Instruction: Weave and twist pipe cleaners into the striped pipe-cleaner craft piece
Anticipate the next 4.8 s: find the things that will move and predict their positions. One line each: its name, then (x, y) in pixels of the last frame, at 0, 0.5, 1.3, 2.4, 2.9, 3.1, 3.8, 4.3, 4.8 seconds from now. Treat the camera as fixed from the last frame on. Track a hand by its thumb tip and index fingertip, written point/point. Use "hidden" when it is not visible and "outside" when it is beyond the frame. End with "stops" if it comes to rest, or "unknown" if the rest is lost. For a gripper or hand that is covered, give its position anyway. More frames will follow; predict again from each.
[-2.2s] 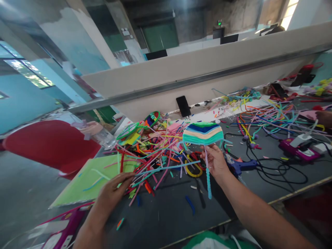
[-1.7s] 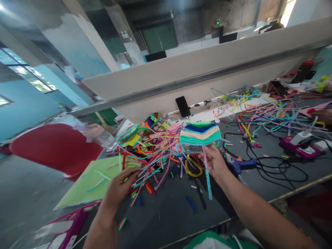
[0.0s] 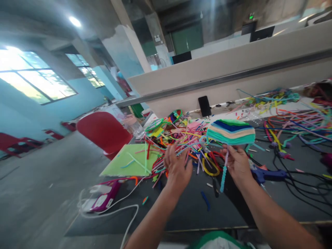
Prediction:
striped pipe-cleaner fan: (231, 133) (228, 133) (212, 134) (191, 134) (193, 134) (198, 134) (202, 137) (211, 143) (208, 140)
light blue pipe cleaner: (207, 144) (226, 147) (206, 149) (212, 145) (212, 155) (204, 150) (199, 149) (213, 146) (215, 141)
left hand: (189, 160)/(188, 150) (220, 163)/(218, 153) (213, 147)/(211, 151) (199, 147)/(196, 149) (199, 148)/(197, 150) (202, 148)/(201, 150) (208, 153)/(207, 153) (217, 159)/(215, 156) (209, 154)/(209, 157)
right hand: (228, 147)/(230, 144) (228, 146)/(229, 144) (219, 150)/(219, 141) (239, 143)/(240, 144) (241, 142)/(243, 143) (224, 146)/(224, 147) (204, 148)/(201, 149) (217, 132)/(216, 132) (226, 141)/(239, 129)

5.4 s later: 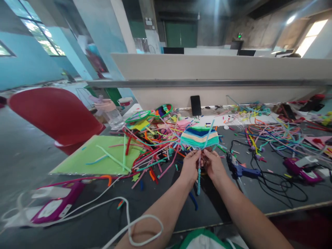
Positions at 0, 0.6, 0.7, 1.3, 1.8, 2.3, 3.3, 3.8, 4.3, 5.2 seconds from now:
striped pipe-cleaner fan: (200, 138) (201, 139) (201, 139) (203, 139) (203, 139) (202, 140) (201, 140) (199, 139) (201, 140) (206, 141)
light blue pipe cleaner: (207, 138) (210, 139) (208, 139) (209, 143) (203, 150) (204, 149) (202, 149) (201, 149) (201, 152) (201, 153)
right hand: (204, 151)/(205, 152) (203, 151)/(204, 153) (202, 152)/(204, 153) (203, 152)/(205, 152) (203, 152)/(204, 152) (202, 151)/(203, 153) (203, 151)/(203, 153) (207, 153)/(212, 159) (206, 156)/(203, 152) (203, 150)/(201, 150)

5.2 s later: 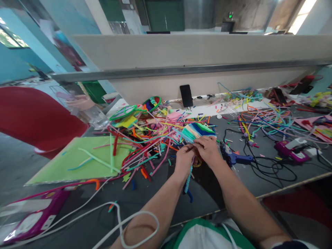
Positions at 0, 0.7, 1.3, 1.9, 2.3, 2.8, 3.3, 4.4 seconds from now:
striped pipe-cleaner fan: (198, 133) (197, 134) (192, 139) (194, 142) (195, 141) (195, 141) (196, 138) (196, 138)
light blue pipe cleaner: (193, 146) (200, 132) (190, 133) (188, 133) (191, 133) (192, 135) (191, 136) (193, 141)
left hand: (197, 148)/(196, 147) (198, 148)/(198, 148) (200, 154)/(200, 153) (191, 143)/(190, 142) (192, 141)/(191, 142) (194, 144)/(194, 143) (194, 144)/(193, 145) (191, 142)/(191, 145)

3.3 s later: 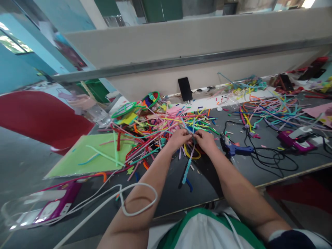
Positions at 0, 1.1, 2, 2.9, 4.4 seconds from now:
striped pipe-cleaner fan: (194, 131) (195, 132) (193, 132) (188, 120) (196, 119)
light blue pipe cleaner: (189, 129) (191, 134) (190, 137) (186, 132) (186, 131)
left hand: (193, 137)/(191, 138) (190, 136)/(190, 138) (187, 136)/(185, 137) (186, 138)/(185, 144) (183, 138)/(183, 139)
right hand: (194, 135)/(194, 136) (199, 136)/(197, 139) (196, 135)/(196, 134) (212, 132)/(213, 127) (195, 134)/(195, 134)

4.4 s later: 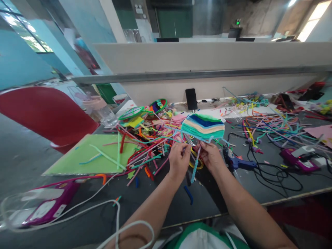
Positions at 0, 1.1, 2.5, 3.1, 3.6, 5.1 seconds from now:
striped pipe-cleaner fan: (203, 129) (193, 133) (197, 131) (182, 132) stops
light blue pipe cleaner: (192, 140) (192, 147) (198, 142) (187, 142) (186, 143) (182, 143)
left hand: (189, 147)/(189, 148) (192, 148)/(193, 147) (195, 146)/(196, 145) (184, 142)/(184, 143) (184, 142)/(183, 146) (183, 140)/(182, 144)

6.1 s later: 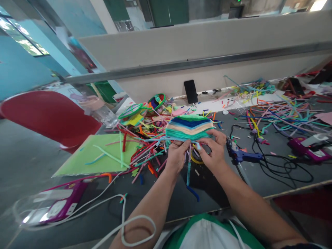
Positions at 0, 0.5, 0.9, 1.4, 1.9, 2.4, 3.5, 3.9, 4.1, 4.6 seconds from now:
right hand: (199, 146)/(199, 142) (204, 143)/(204, 144) (205, 141)/(206, 142) (204, 142)/(205, 144) (205, 141)/(209, 143) (206, 139)/(209, 134) (208, 136)/(209, 135) (203, 140)/(205, 136) (202, 140)/(203, 137) (203, 141)/(201, 138)

